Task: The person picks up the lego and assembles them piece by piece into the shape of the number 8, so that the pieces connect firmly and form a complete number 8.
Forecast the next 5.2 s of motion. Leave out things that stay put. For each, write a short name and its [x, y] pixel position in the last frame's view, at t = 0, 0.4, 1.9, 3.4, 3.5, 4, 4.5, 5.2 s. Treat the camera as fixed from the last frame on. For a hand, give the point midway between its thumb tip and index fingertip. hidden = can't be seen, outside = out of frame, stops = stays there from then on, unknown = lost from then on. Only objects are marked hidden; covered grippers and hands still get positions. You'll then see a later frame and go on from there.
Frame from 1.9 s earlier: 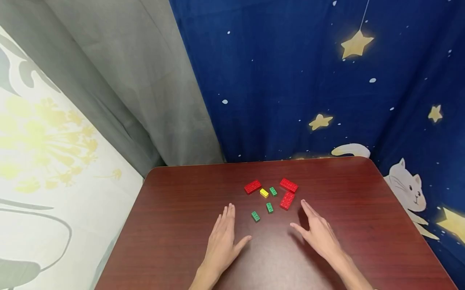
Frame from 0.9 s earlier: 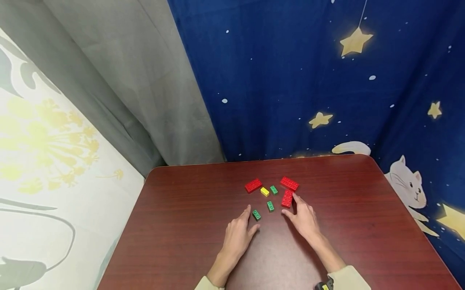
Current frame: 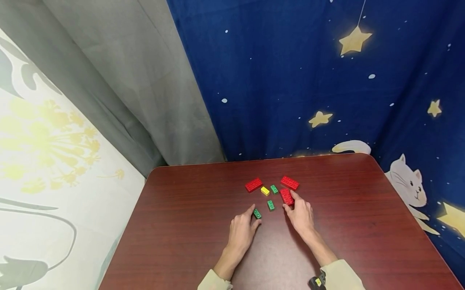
red lego brick: [287, 197] [287, 199] [269, 220] stops
right hand: [283, 198] [286, 201] [269, 220] stops

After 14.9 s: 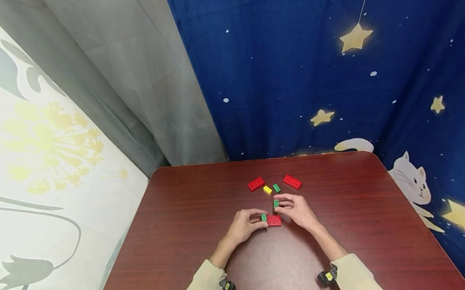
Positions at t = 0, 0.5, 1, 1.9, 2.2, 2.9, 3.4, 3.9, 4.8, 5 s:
small green lego brick: [276, 204] [278, 205] [280, 210] [280, 216] stops
right hand: [271, 204] [273, 207] [274, 211] [274, 217] stops

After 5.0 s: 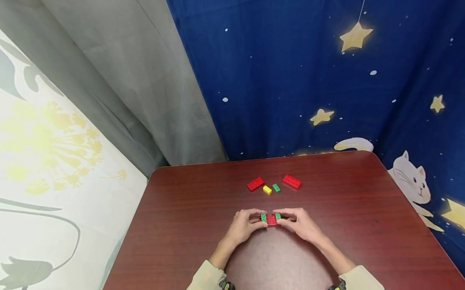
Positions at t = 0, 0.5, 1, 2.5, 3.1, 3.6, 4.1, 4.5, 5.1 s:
left hand: [264, 220] [264, 220] [264, 220] [245, 196] [243, 187] [247, 186] [248, 186] [248, 186] [246, 191]

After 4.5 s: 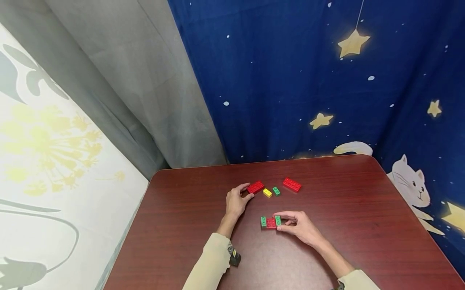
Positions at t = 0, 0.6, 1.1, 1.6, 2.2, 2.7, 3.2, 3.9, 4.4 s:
red lego brick: [255, 188] [254, 191] [257, 195] [264, 202] [270, 214] [271, 218] stops
left hand: [248, 189] [246, 193] [249, 197] [255, 205] [261, 216] stops

